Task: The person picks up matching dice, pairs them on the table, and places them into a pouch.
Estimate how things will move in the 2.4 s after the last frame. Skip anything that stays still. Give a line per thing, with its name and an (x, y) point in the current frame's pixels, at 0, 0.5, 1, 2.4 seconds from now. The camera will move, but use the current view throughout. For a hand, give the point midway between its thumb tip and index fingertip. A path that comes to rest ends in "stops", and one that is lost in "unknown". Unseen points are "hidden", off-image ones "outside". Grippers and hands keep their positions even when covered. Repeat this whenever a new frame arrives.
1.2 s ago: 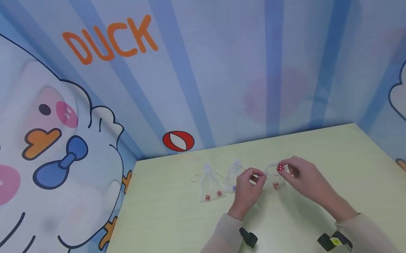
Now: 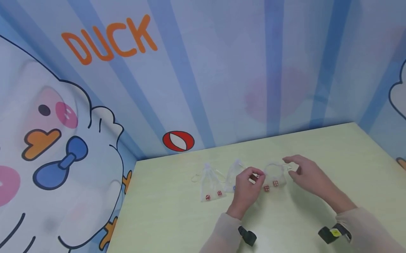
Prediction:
left hand: (259, 171) (258, 171) (255, 170) (241, 170)
right hand: (279, 162) (279, 166) (280, 167) (296, 165)

